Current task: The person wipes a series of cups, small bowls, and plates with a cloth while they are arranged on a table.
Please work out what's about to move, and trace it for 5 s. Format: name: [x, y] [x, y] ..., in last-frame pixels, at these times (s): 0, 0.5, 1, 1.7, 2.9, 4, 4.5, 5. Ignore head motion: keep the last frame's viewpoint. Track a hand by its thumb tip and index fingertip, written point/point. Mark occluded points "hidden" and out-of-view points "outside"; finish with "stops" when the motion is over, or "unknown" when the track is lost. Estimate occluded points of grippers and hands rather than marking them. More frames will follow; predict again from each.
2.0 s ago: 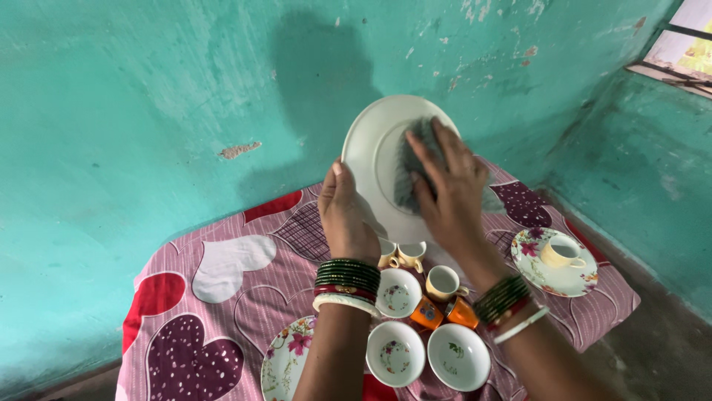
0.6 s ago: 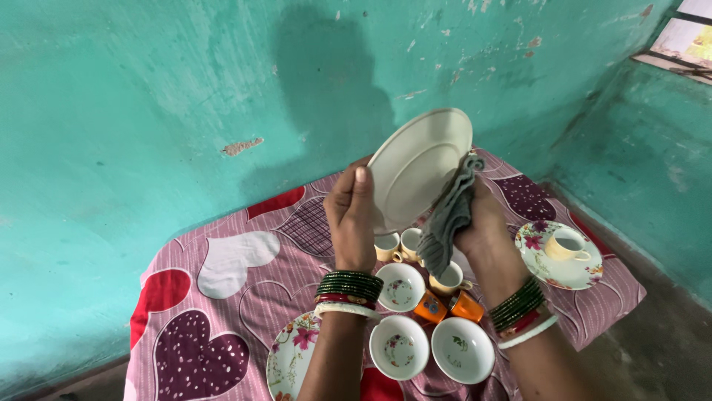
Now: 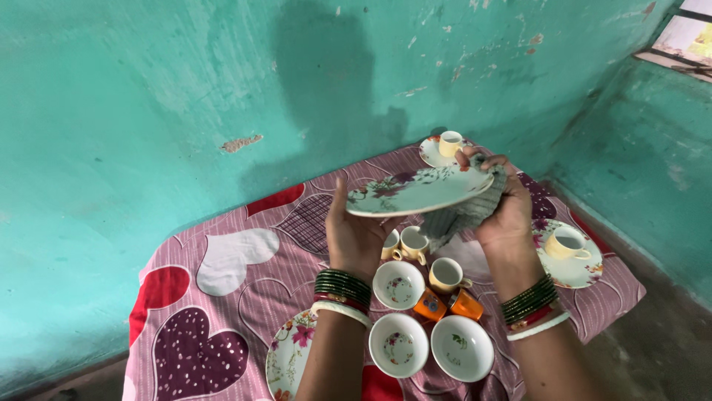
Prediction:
white floral plate: [418, 192] [382, 198] [411, 195] [406, 192] [413, 180] [408, 169] [385, 182] [374, 181]
grey-green cloth: [467, 209] [491, 181] [402, 213] [403, 211] [415, 201] [399, 175] [406, 148] [367, 202]
left hand: [340, 185]/[371, 183] [319, 184]/[338, 163] [348, 187]/[364, 163] [343, 181]/[360, 153] [355, 174]/[366, 148] [350, 180]/[357, 149] [321, 179]/[331, 142] [308, 191]/[324, 157]
right hand: [491, 174]/[488, 167] [522, 142]/[505, 129] [375, 216]/[365, 176] [380, 221]/[376, 175] [386, 209]/[381, 167] [375, 186]/[362, 141] [389, 149]/[390, 101] [340, 211]/[328, 164]

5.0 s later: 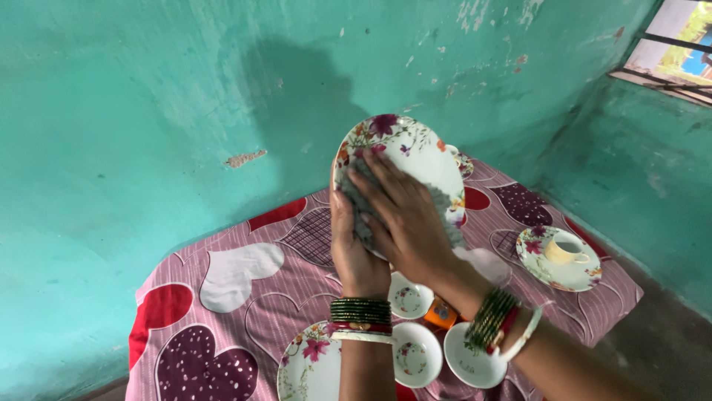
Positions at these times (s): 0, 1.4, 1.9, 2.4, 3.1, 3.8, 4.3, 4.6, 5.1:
white floral plate: [398, 187] [389, 168] [403, 191] [383, 189] [427, 188] [422, 182] [424, 181] [410, 179] [428, 166]
grey-green cloth: [395, 206] [408, 222] [475, 184] [500, 172] [422, 177] [429, 175] [418, 201] [439, 169] [423, 173]
left hand: [335, 198]/[347, 166] [380, 198]/[369, 153] [366, 193]/[335, 182] [316, 211]/[325, 194] [357, 198]/[371, 186] [354, 197]/[368, 176] [353, 197]/[370, 177] [349, 195]/[364, 174] [355, 184]/[372, 161]
right hand: [367, 216]/[357, 170] [402, 185]/[382, 149] [447, 166]/[437, 149] [505, 140]/[502, 133] [379, 184]/[376, 152] [400, 169]/[395, 131] [385, 205]/[378, 164] [422, 162]/[424, 122] [398, 175]/[396, 131]

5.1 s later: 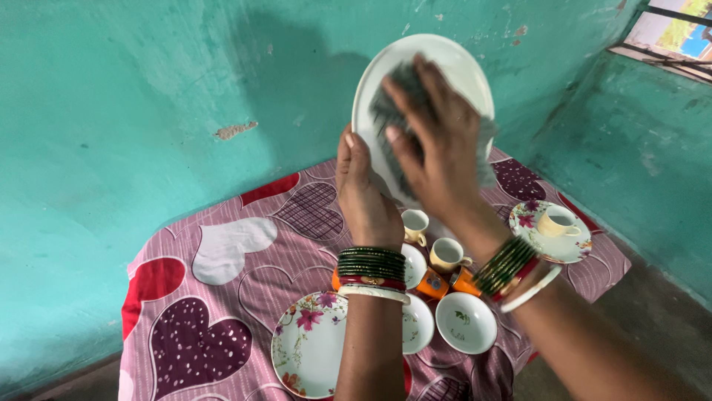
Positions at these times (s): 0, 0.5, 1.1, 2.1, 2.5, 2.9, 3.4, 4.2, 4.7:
white floral plate: [423, 120] [406, 126] [410, 154] [422, 181] [413, 176] [410, 171] [412, 176] [399, 171] [400, 168]
grey-green cloth: [417, 125] [406, 157] [437, 140] [520, 152] [479, 151] [399, 204] [428, 163] [414, 149] [393, 172]
left hand: [347, 138]/[365, 116] [332, 145]/[351, 125] [365, 142]/[379, 129] [343, 171]/[353, 163] [344, 155]/[358, 130] [336, 154]/[373, 132] [345, 156]/[377, 132] [333, 157]/[358, 126] [326, 161]/[363, 140]
right hand: [391, 127]/[390, 79] [372, 163]/[361, 122] [454, 84]/[450, 73] [547, 112]/[513, 116] [495, 104]/[473, 94] [381, 203]/[366, 160] [422, 144]/[423, 133] [394, 172]/[394, 134] [366, 201]/[358, 166]

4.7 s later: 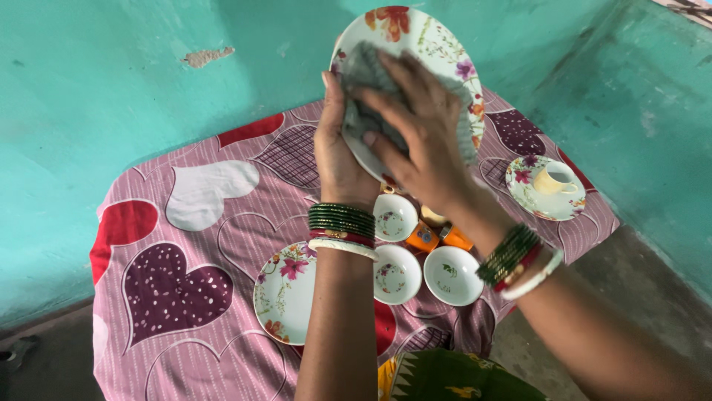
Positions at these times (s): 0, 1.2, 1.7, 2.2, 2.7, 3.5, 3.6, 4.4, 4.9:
white floral plate: [407, 98] [394, 96] [407, 100] [416, 97] [395, 111] [398, 88] [413, 89] [411, 75] [425, 61]
grey-green cloth: [398, 102] [426, 80] [396, 69] [423, 142] [471, 100] [475, 52] [440, 78] [413, 62] [420, 67]
left hand: [320, 83]/[366, 60] [321, 72]/[348, 29] [344, 76]/[364, 34] [393, 83]/[395, 47] [378, 93]/[340, 66] [324, 98]/[340, 93] [339, 92]/[358, 89] [337, 71]/[358, 59] [354, 64]/[374, 50]
right hand: [365, 136]/[358, 92] [407, 103]/[412, 51] [388, 97]/[395, 40] [438, 85]/[408, 66] [443, 86]/[444, 67] [469, 66]/[477, 34] [414, 99]/[416, 57] [373, 81]/[377, 48] [401, 84]/[384, 53]

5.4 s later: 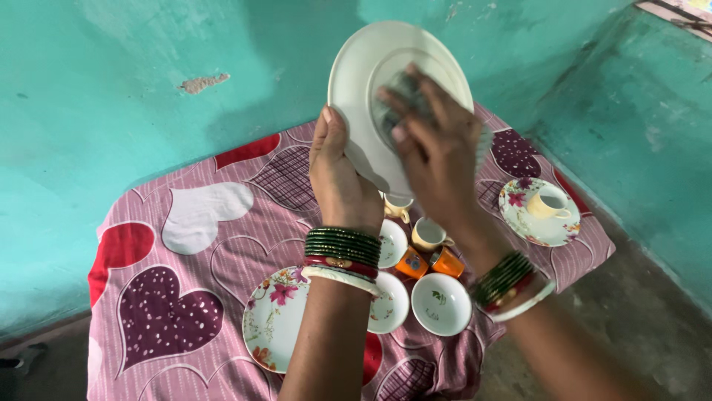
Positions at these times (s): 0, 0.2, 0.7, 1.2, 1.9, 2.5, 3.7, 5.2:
white floral plate: [400, 107] [412, 110] [408, 110] [423, 125] [434, 142] [418, 142] [429, 114] [424, 122]
grey-green cloth: [417, 111] [404, 116] [414, 115] [448, 96] [484, 146] [422, 124] [444, 98] [450, 117]
left hand: [328, 113]/[349, 97] [339, 120]/[357, 103] [335, 113]/[356, 97] [385, 107]/[396, 92] [346, 143]/[357, 137] [346, 118]/[380, 102] [359, 83]/[392, 58] [347, 107]/[383, 75]
right hand: [396, 121]/[383, 90] [375, 131]/[359, 100] [390, 133]/[376, 99] [448, 59]/[445, 39] [511, 107]/[502, 92] [415, 109]/[411, 71] [422, 96]/[429, 42] [428, 111]/[441, 59]

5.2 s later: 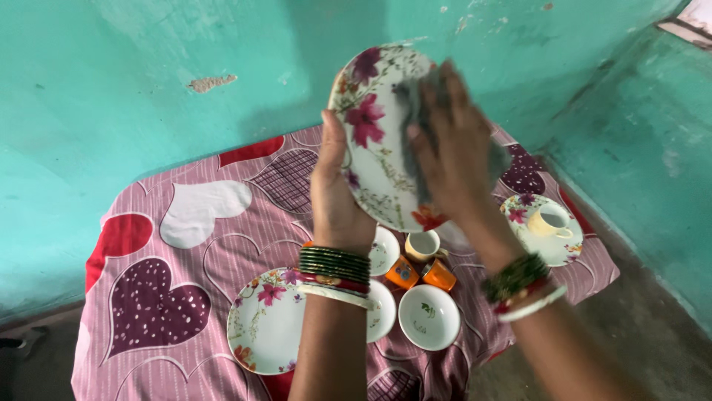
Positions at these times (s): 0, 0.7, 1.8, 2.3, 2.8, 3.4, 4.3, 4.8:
white floral plate: [400, 138] [419, 162] [386, 150] [357, 146] [340, 141] [340, 162] [384, 165] [379, 154]
grey-green cloth: [434, 134] [435, 106] [429, 133] [369, 159] [386, 125] [329, 208] [431, 120] [356, 160]
left hand: [325, 120]/[364, 91] [349, 129]/[376, 90] [337, 132]/[348, 93] [287, 134]/[312, 101] [280, 135]/[290, 96] [259, 157]/[269, 130] [310, 141]/[336, 156] [306, 151]/[321, 139]
right hand: [412, 127]/[426, 77] [414, 95]/[428, 42] [425, 96]/[442, 86] [348, 163]/[358, 111] [367, 116]/[382, 67] [332, 236]/[300, 184] [412, 102]/[432, 77] [330, 160]/[321, 124]

